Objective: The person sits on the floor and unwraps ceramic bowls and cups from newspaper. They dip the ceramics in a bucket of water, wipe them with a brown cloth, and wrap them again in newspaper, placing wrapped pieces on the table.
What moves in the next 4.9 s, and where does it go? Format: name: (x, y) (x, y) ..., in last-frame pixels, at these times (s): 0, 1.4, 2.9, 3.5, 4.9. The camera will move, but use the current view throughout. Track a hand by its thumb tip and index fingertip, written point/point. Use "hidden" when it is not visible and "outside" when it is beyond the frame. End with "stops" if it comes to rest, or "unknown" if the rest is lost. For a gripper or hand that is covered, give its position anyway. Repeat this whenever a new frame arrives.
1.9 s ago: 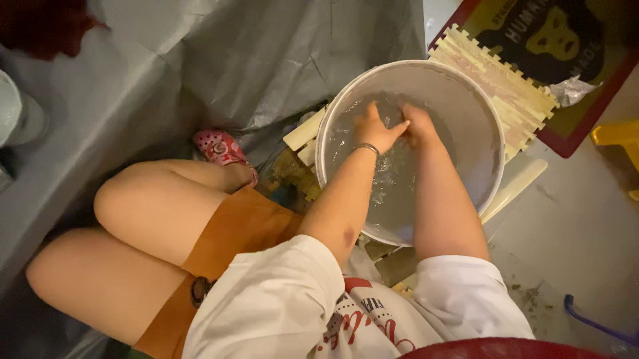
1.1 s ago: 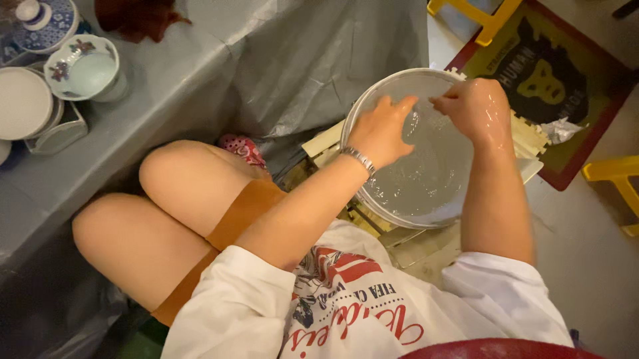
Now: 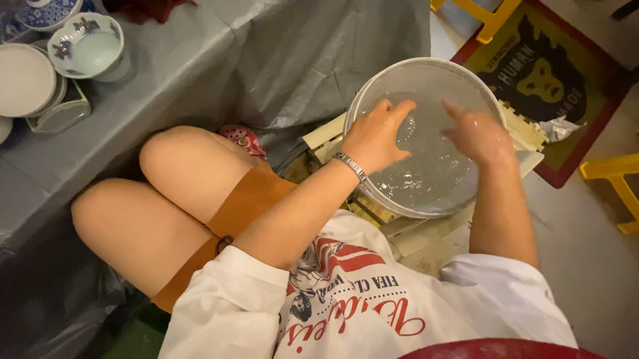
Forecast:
clear drinking glass: (423, 128) (449, 93) (419, 112) (386, 101) (305, 118)
brown cloth: (148, 8) hidden hidden hidden (323, 90)
left hand: (405, 154)/(411, 104) (392, 160)/(381, 159) (426, 134)/(413, 94) (376, 92)/(365, 81) (279, 106)/(299, 95)
right hand: (447, 134)/(447, 99) (440, 106)/(467, 76) (461, 149)/(473, 109) (475, 109)/(484, 95) (320, 107)/(317, 98)

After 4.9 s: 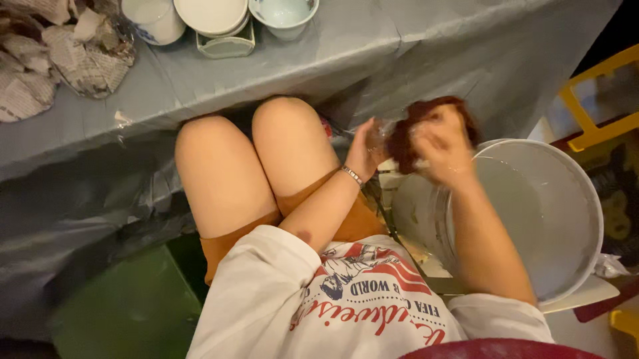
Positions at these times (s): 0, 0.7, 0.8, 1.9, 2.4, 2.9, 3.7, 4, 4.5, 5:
brown cloth: (429, 128) (385, 144) (384, 145) (389, 123) (379, 117) (414, 107) (399, 121) (400, 112) (360, 92) (360, 86)
left hand: (369, 118)/(388, 117) (375, 122)/(395, 121) (380, 122)/(401, 121) (370, 117)/(388, 110) (358, 117)/(369, 110) (349, 111)/(362, 130) (370, 104)/(395, 103) (377, 97)/(386, 89) (342, 91)/(345, 72) (351, 85)/(345, 71)
right hand: (411, 139)/(412, 130) (376, 172)/(380, 150) (374, 168)/(370, 149) (374, 157)/(387, 134) (372, 144)/(404, 106) (400, 129)/(442, 107) (381, 144)/(400, 91) (376, 136)/(401, 82) (343, 114)/(370, 60) (351, 110)/(378, 65)

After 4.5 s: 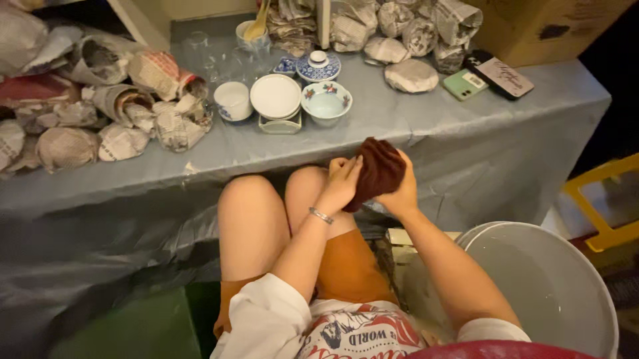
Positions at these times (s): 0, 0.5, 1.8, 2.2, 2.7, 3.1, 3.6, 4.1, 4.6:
brown cloth: (377, 171) (377, 164) (367, 172) (382, 170) (405, 166) (395, 188) (351, 168) (408, 178) (401, 196)
left hand: (361, 168)/(365, 154) (370, 163)/(366, 151) (350, 154)/(352, 151) (361, 147)/(358, 144) (410, 187)/(387, 136) (401, 209)/(380, 159) (362, 174)/(311, 150) (402, 189)/(383, 179) (397, 199)/(400, 192)
right hand: (361, 186)/(387, 145) (368, 183)/(394, 150) (394, 177)/(397, 147) (412, 171)/(413, 154) (431, 166)/(403, 153) (399, 168)/(380, 163) (382, 184)/(365, 174) (427, 160)/(413, 154) (418, 171)/(401, 168)

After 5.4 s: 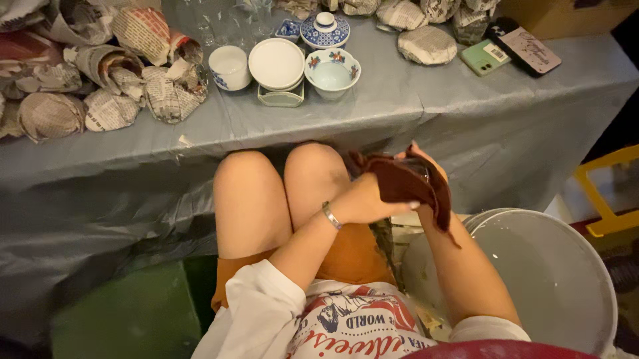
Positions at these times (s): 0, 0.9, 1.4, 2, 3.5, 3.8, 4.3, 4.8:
clear drinking glass: (421, 175) (407, 177) (381, 181) (369, 178) (400, 65) (394, 72) (348, 50) (335, 63)
brown cloth: (407, 182) (387, 178) (356, 181) (346, 185) (283, 189) (280, 192) (280, 193) (290, 169)
left hand: (411, 208)/(417, 187) (387, 172)/(386, 166) (365, 166)/(364, 165) (372, 190)/(382, 176) (277, 174)/(278, 169) (280, 179)/(282, 177) (279, 171)/(282, 165) (308, 157)/(313, 152)
right hand: (418, 153)/(398, 149) (409, 151)/(400, 149) (379, 193)/(371, 163) (373, 201)/(372, 169) (384, 70)/(423, 48) (381, 82)/(411, 67) (342, 72)/(367, 42) (351, 119)/(379, 49)

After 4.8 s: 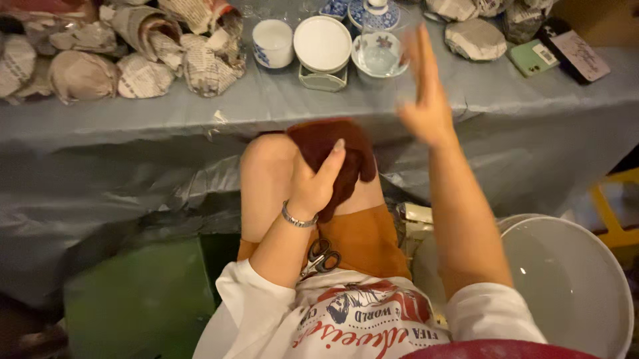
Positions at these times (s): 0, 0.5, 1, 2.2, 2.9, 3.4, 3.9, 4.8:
brown cloth: (337, 158) (470, 108) (423, 84) stops
newspaper wrapping sheet: (475, 39) (475, 39) (475, 39) (400, 134) (348, 173) (347, 175) (354, 187) (386, 174)
left hand: (341, 146)/(346, 140) (390, 151)/(401, 133) (382, 165)/(390, 166) (379, 166)/(369, 128) (329, 172)/(331, 163) (344, 188)/(316, 145) (328, 178)/(323, 150) (332, 172)/(323, 159)
right hand: (384, 110)/(423, 39) (497, 117)/(510, 100) (468, 86)/(487, 53) (444, 142)/(431, 133) (371, 170)/(377, 163) (381, 174)/(383, 171) (380, 203)/(386, 176) (468, 194)/(461, 192)

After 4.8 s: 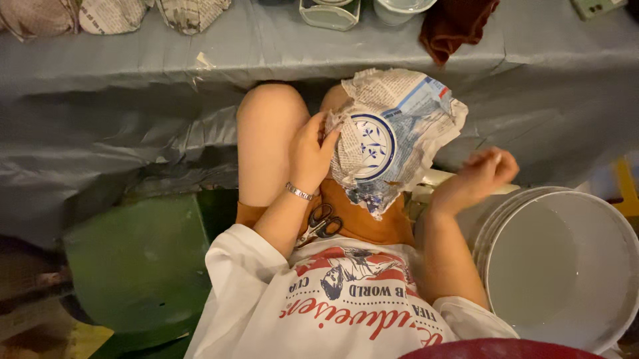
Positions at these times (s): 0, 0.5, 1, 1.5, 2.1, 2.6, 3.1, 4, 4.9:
newspaper wrapping sheet: (396, 135) (391, 133) (384, 146) (392, 150) (375, 145) (369, 158) (352, 166) (343, 142) (326, 135)
small blue-and-white floral plate: (363, 148) (364, 148) (527, 16) (517, 38) stops
left hand: (337, 129)/(328, 114) (324, 128)/(321, 114) (326, 132)/(318, 110) (336, 151)/(341, 144) (306, 180)/(319, 150) (294, 179)/(302, 173) (290, 217)/(294, 175) (256, 153)/(256, 157) (241, 137)/(227, 134)
right hand: (483, 159)/(475, 156) (381, 143)/(386, 134) (534, 29)/(537, 39) (400, 164)/(403, 159) (392, 198)/(381, 177) (392, 228)/(383, 196) (403, 211)/(406, 180) (406, 133)/(410, 127) (397, 101)/(387, 99)

